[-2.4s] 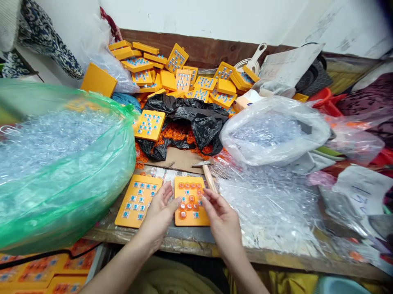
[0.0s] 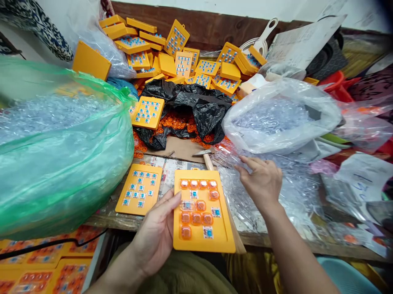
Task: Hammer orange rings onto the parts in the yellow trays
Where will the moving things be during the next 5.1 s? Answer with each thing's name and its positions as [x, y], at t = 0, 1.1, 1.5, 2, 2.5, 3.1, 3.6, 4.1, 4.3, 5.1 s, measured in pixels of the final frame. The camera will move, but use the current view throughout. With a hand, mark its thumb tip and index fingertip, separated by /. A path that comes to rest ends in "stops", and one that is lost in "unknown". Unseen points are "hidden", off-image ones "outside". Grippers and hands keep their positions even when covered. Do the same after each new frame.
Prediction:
yellow tray with orange rings: [201, 210] [193, 206] [194, 207] [193, 204] [192, 197] [194, 195] [195, 193] [191, 190] [189, 191] [191, 197]
left hand: [183, 193]/[186, 181] [186, 189]/[187, 179] [189, 194]/[188, 185] [186, 187]/[182, 179] [186, 200]/[181, 178] [194, 212]/[183, 182] [202, 211]/[186, 178] [203, 211]/[182, 179] [201, 208]/[180, 179] [199, 213]/[181, 180]
right hand: [239, 164]/[238, 157] [203, 202]/[189, 194] [203, 195]/[210, 189] [211, 182]/[215, 166] [253, 165]/[251, 166] [244, 177]/[244, 175] [217, 219]/[203, 216] [209, 207]/[214, 188] [209, 208]/[212, 185] [247, 124]/[244, 124]

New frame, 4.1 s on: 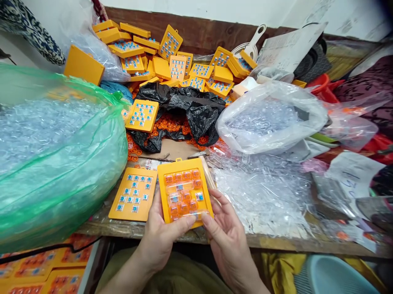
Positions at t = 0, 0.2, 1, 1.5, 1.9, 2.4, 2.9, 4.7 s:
yellow tray with orange rings: [185, 194] [183, 194] [185, 200] [181, 202] [182, 203] [182, 199] [186, 201] [144, 193]
yellow tray with blue parts: [133, 194] [133, 194] [133, 194] [133, 194] [133, 194] [133, 194] [133, 194] [173, 216]
left hand: [196, 214]/[176, 182] [195, 211]/[174, 182] [192, 217]/[175, 183] [187, 219]/[172, 185] [188, 221]/[173, 186] [178, 194]/[171, 180] [187, 205]/[187, 191] [180, 238]/[159, 190]
right hand: [203, 210]/[208, 190] [202, 211]/[206, 187] [240, 125]/[237, 125] [233, 124]/[236, 120] [239, 128]/[240, 124] [205, 203]/[203, 193] [198, 208]/[208, 201] [200, 189]/[191, 179]

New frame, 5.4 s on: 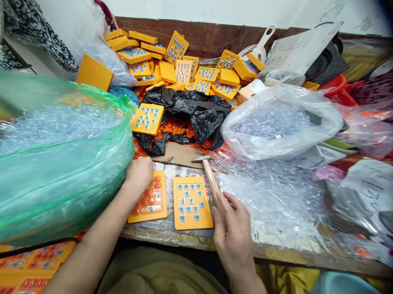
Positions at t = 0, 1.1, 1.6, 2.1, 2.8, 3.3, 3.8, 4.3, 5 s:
wooden-handled hammer: [213, 186] [207, 205] [208, 206] [219, 199] [218, 198] [218, 200] [215, 207] [218, 208] [244, 200]
right hand: [215, 210]/[214, 191] [221, 238]/[216, 213] [217, 233]/[214, 209] [204, 213]/[217, 195] [205, 213]/[215, 196] [204, 213]/[216, 195] [220, 232]/[220, 207] [223, 231]/[221, 209] [233, 207]/[246, 196]

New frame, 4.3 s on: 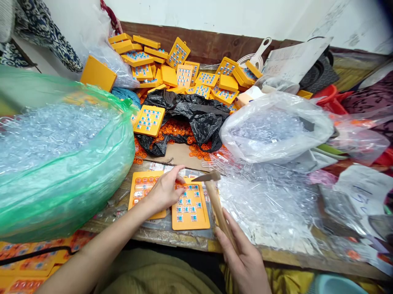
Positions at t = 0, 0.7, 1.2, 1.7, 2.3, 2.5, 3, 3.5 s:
wooden-handled hammer: [217, 208] [242, 201] [249, 207] [224, 205] [210, 204] [219, 204] [207, 206] [223, 209]
left hand: [182, 188]/[186, 168] [221, 216]/[219, 217] [227, 210]/[225, 214] [207, 219]/[219, 215] [204, 225]/[212, 228] [185, 192]/[191, 182] [181, 187]/[187, 170] [188, 168]/[192, 163]
right hand: [221, 232]/[219, 210] [231, 208]/[243, 197] [235, 211]/[250, 200] [211, 216]/[224, 197] [206, 221]/[207, 198] [217, 219]/[219, 201] [217, 234]/[214, 209] [220, 226]/[225, 207]

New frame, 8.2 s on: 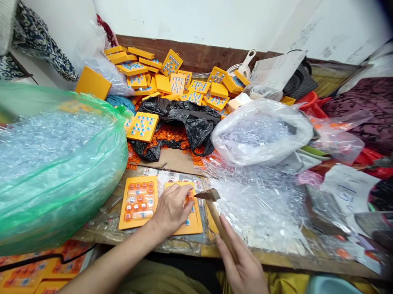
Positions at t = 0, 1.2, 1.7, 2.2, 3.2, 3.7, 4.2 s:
wooden-handled hammer: [220, 225] [220, 216] [218, 217] [215, 219] [213, 215] [212, 214] [209, 226]
left hand: [190, 199]/[193, 190] [183, 179]/[183, 169] [174, 156]/[176, 156] [182, 196]/[187, 183] [182, 175]/[184, 169] [185, 154]/[189, 154] [170, 212]/[175, 200]
right hand: [220, 239]/[217, 216] [212, 222]/[219, 202] unknown

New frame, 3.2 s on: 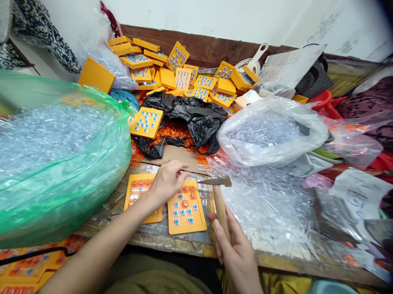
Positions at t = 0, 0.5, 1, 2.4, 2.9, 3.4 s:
wooden-handled hammer: [217, 216] [216, 215] [214, 228] hidden [212, 235] [223, 214]
left hand: [186, 174]/[189, 168] [189, 152]/[193, 153] [174, 211]/[179, 199] [191, 174]/[195, 167] [181, 212]/[185, 200] [186, 160]/[188, 160]

